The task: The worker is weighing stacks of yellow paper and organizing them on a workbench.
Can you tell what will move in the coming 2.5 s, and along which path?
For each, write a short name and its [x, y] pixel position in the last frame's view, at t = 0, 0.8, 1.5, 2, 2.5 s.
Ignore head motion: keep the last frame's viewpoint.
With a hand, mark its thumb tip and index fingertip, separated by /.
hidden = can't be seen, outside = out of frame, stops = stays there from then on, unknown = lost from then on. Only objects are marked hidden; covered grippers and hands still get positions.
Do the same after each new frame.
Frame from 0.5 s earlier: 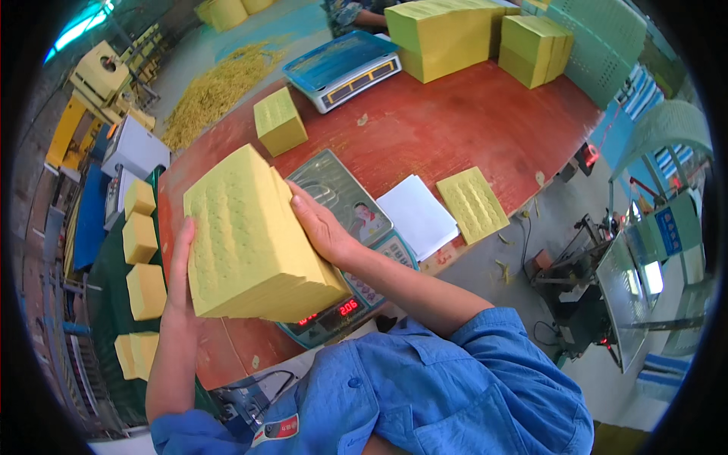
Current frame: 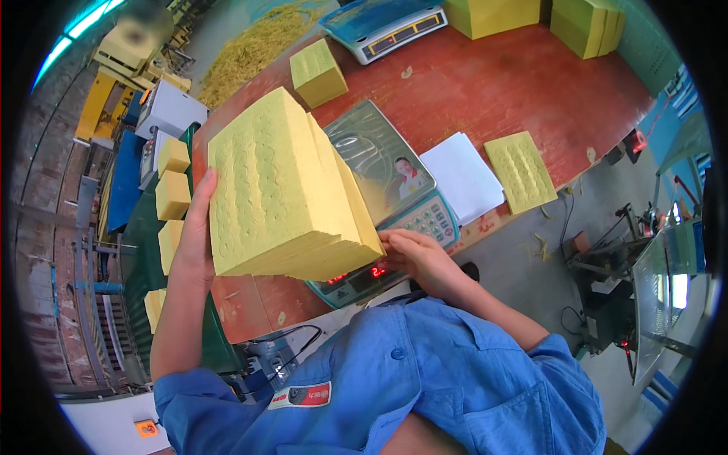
large stack of yellow paper: [290, 193] [553, 79] [566, 101] [572, 74] [554, 93]
left hand: [209, 172]/[243, 168] [505, 82]/[499, 74] [513, 82]/[512, 87] [554, 87]/[536, 73] [544, 116]/[534, 107]
right hand: [393, 237]/[376, 239] [610, 92]/[592, 91] [614, 96]/[608, 99] [610, 94]/[604, 73] [594, 125]/[592, 106]

